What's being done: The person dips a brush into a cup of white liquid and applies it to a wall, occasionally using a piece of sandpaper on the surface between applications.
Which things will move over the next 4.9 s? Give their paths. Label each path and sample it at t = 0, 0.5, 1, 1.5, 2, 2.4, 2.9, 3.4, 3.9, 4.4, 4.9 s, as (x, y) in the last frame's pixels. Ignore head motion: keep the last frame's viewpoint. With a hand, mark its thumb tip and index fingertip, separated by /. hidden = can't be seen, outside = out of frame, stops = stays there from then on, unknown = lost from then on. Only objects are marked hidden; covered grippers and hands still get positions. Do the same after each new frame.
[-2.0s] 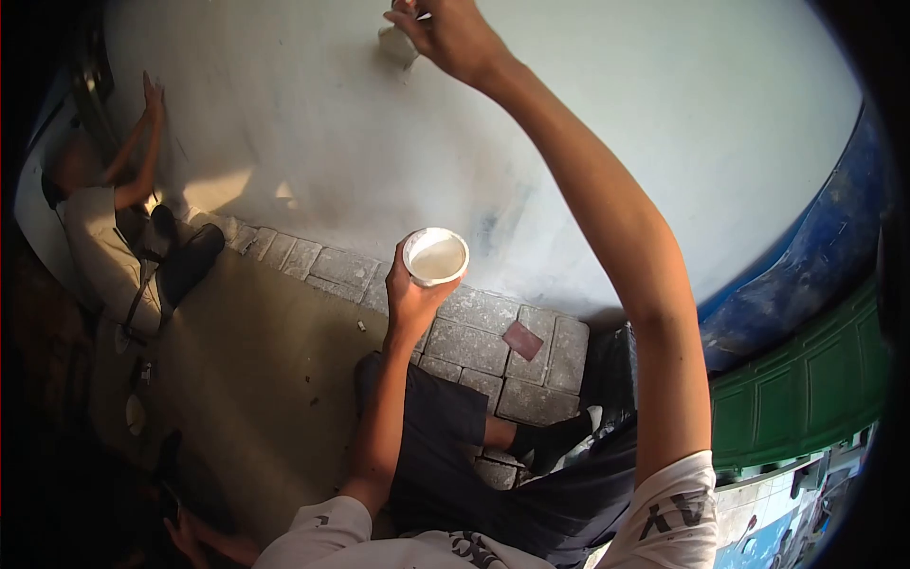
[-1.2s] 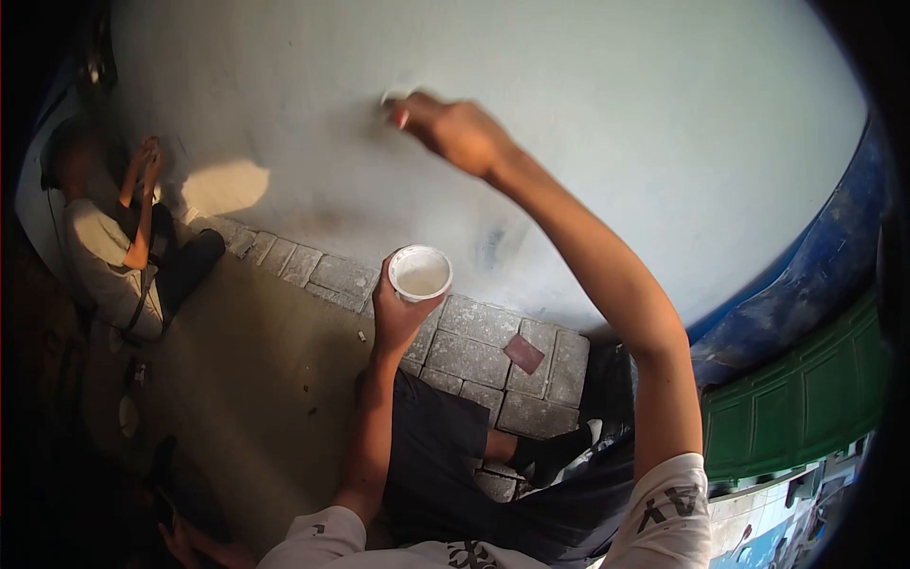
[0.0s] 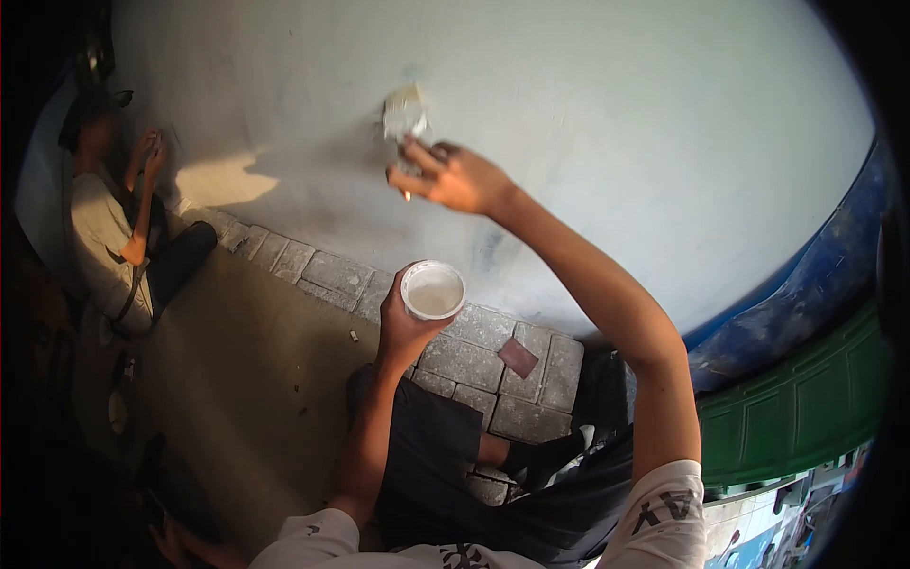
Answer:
white plastic paint cup: (432, 290) (446, 298) (513, 317) (526, 329) (551, 341) (566, 349) (564, 358) (556, 362) (558, 362) (565, 361) (573, 365)
paintbrush with orange-tipped handle: (407, 131) (490, 147) (607, 235) (624, 276) (713, 278) (717, 291) (628, 370) (596, 374) (598, 370) (617, 369) (620, 369)
left hand: (456, 311)/(426, 268) (468, 316)/(441, 275) (529, 336)/(511, 294) (544, 351)/(529, 311) (565, 362)/(554, 324) (579, 369)/(570, 331) (571, 378)/(565, 335) (564, 382)/(560, 338) (566, 381)/(561, 337) (576, 379)/(568, 332) (583, 380)/(577, 333)
right hand: (413, 173)/(394, 170) (507, 191)/(495, 184) (619, 293)/(612, 281) (629, 321)/(625, 307) (696, 325)/(706, 309) (707, 329)/(717, 317) (639, 387)/(639, 370) (607, 383)/(605, 366) (611, 378)/(609, 360) (627, 374)/(626, 357) (631, 379)/(632, 363)

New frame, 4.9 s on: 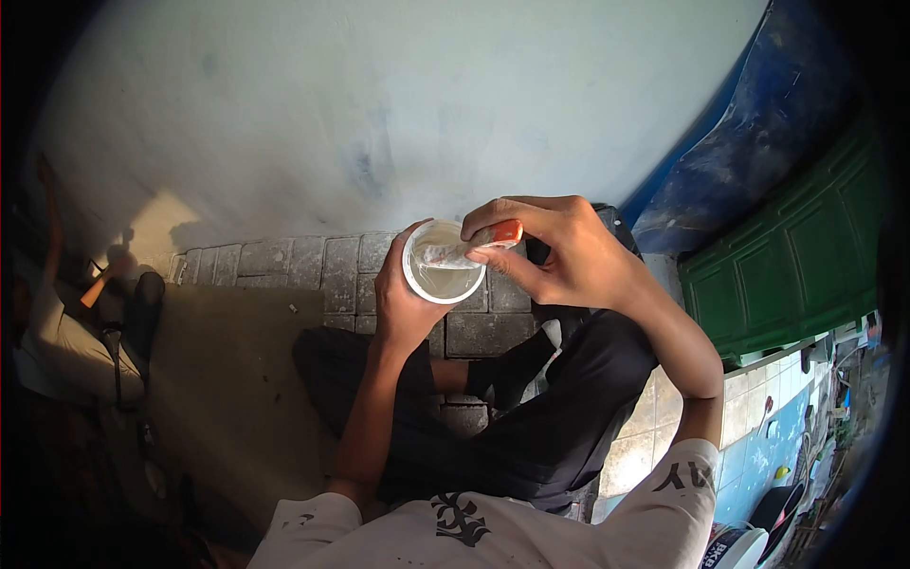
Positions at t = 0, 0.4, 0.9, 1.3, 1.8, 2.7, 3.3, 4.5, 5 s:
white plastic paint cup: (444, 263) (437, 258) (404, 273) (386, 284) (375, 296) (338, 296) (336, 299) (353, 289) (336, 274)
paintbrush with orange-tipped handle: (459, 253) (468, 225) (359, 196) (332, 126) (367, 199) (352, 153) (373, 205) (381, 212) (361, 174)
left hand: (470, 277)/(431, 225) (464, 272)/(429, 233) (429, 285)/(395, 255) (410, 294)/(378, 270) (401, 308)/(366, 281) (367, 301)/(330, 279) (364, 304)/(325, 283) (386, 298)/(342, 273) (369, 280)/(326, 255)
right hand: (481, 262)/(478, 240) (484, 209)/(481, 193) (354, 207)/(354, 198) (338, 161)/(328, 147) (371, 221)/(361, 213) (373, 208)/(349, 194) (388, 242)/(369, 236) (400, 252)/(383, 253) (387, 224)/(361, 221)

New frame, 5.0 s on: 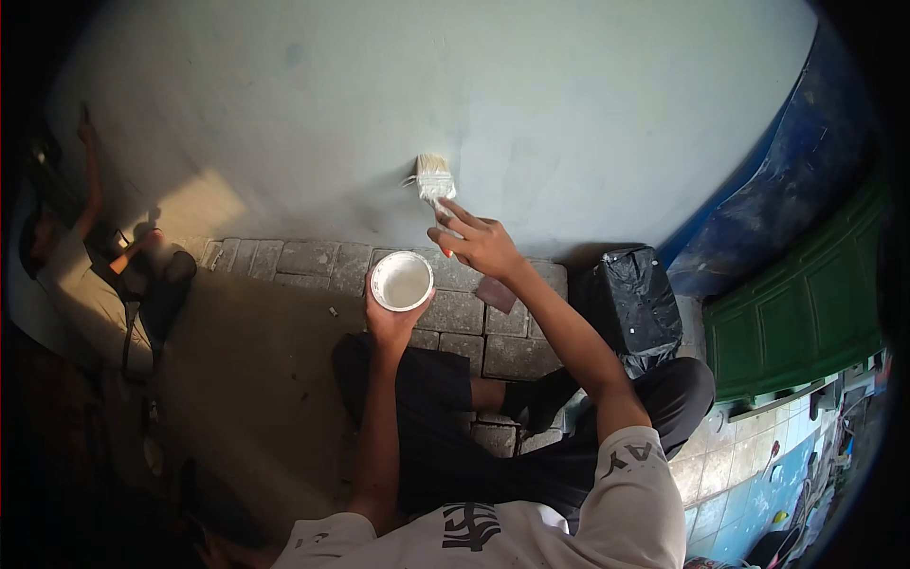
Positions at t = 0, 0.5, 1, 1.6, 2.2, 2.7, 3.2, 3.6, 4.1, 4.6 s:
white plastic paint cup: (401, 282) (394, 293) (384, 295) (390, 297) (394, 296) (397, 300) (398, 302) (399, 302) (391, 305) (384, 307)
paintbrush with orange-tipped handle: (437, 189) (443, 166) (447, 212) (454, 242) (440, 236) (428, 204) (439, 129) (430, 201) (449, 184) (459, 132)
left hand: (433, 292)/(393, 262) (425, 305)/(385, 274) (415, 306)/(376, 274) (420, 311)/(384, 279) (423, 311)/(388, 281) (426, 315)/(391, 284) stops
right hand: (455, 240)/(433, 234) (466, 218)/(445, 207) (464, 249)/(446, 243) (456, 272)/(448, 260) (445, 271)/(435, 262) (439, 256)/(427, 244) (456, 200)/(441, 183) (443, 250)/(432, 239) (462, 240)/(451, 224) (463, 202)/(453, 180)

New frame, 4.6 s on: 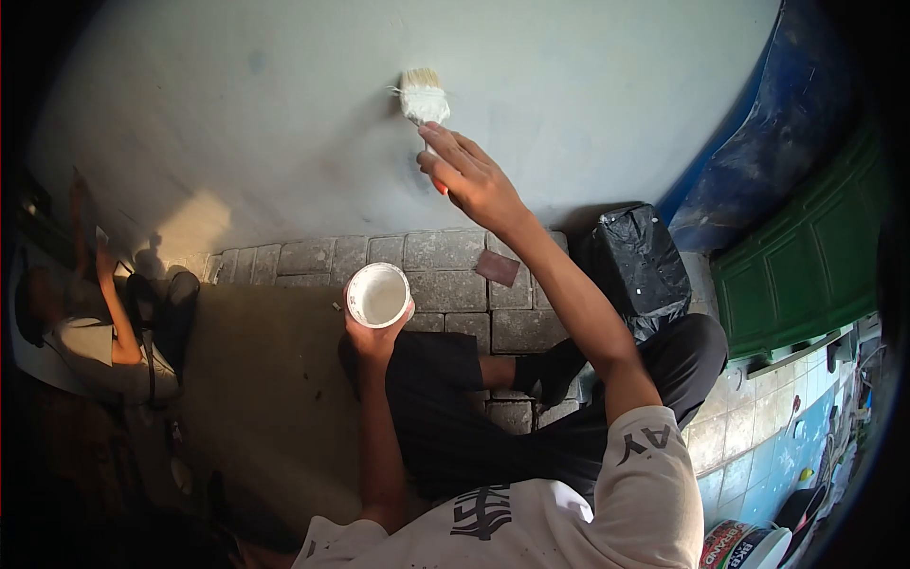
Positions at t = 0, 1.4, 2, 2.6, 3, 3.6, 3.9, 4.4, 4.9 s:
white plastic paint cup: (378, 296) (382, 309) (376, 306) (375, 305) (386, 305) (378, 315) (376, 325) (371, 316) (366, 304)
paintbrush with orange-tipped handle: (425, 110) (395, 143) (408, 147) (435, 210) (431, 127) (389, 229) (363, 229) (347, 235) (384, 191)
left hand: (408, 303)/(370, 279) (411, 319)/(375, 295) (406, 313)/(370, 290) (403, 312)/(366, 289) (414, 313)/(379, 288) (409, 322)/(372, 298) (403, 331)/(365, 307) (401, 323)/(362, 300) (390, 311)/(355, 289)
right hand: (440, 180)/(425, 158) (413, 206)/(394, 193) (427, 192)/(414, 180) (448, 240)/(432, 231) (449, 175)/(436, 158) (406, 267)/(391, 259) (378, 267)/(366, 260) (363, 276)/(352, 268) (401, 169)/(398, 169)

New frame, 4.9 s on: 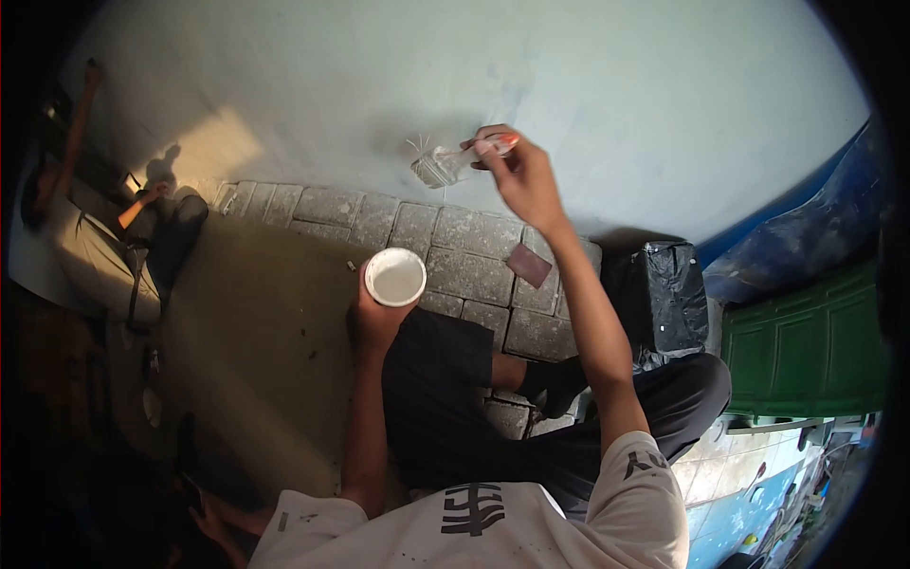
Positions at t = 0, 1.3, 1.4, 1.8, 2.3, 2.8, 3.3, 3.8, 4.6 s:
white plastic paint cup: (395, 277) (407, 267) (405, 266) (409, 270) (404, 270) (402, 271) (404, 274) (399, 275) (413, 271)
paintbrush with orange-tipped handle: (452, 162) (440, 214) (443, 201) (436, 171) (405, 207) (370, 180) (402, 193) (406, 193) (574, 227)
left hand: (419, 291)/(386, 259) (430, 278)/(396, 248) (430, 278)/(396, 248) (429, 283)/(399, 254) (427, 279)/(395, 254) (426, 281)/(393, 256) (427, 286)/(391, 260) (422, 285)/(384, 263) (438, 281)/(406, 257)
right hand: (479, 144)/(473, 142) (491, 167)/(480, 168) (509, 156)/(493, 162) (500, 164)/(488, 168) (404, 210)/(397, 203) (376, 215)/(365, 206) (407, 226)/(397, 218) (415, 224)/(402, 216) (593, 240)/(591, 234)

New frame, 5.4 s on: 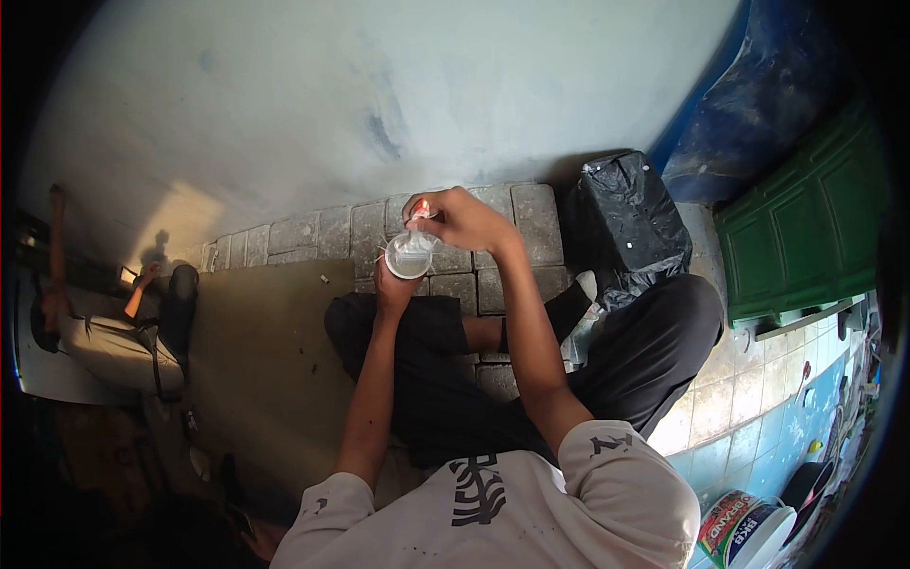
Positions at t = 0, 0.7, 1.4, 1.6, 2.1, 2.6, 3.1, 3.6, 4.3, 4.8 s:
paintbrush with orange-tipped handle: (417, 235) (389, 245) (506, 174) (493, 178) (540, 201) (487, 193) (455, 202) (531, 188) (507, 162) (543, 173)
left hand: (423, 268)/(395, 243) (417, 263)/(383, 242) (413, 262)/(382, 241) (413, 263)/(381, 242) (414, 262)/(382, 242) (413, 261)/(381, 243) (411, 260)/(379, 243) (412, 260)/(381, 243) (414, 262)/(382, 243) (411, 262)/(373, 245)
right hand: (411, 226)/(409, 216) (382, 247)/(380, 239) (524, 173)/(522, 168) (509, 188)/(508, 182) (535, 215)/(543, 207) (494, 217)/(495, 205) (463, 220)/(465, 204) (525, 205)/(532, 193) (499, 198)/(504, 177) (540, 198)/(552, 180)

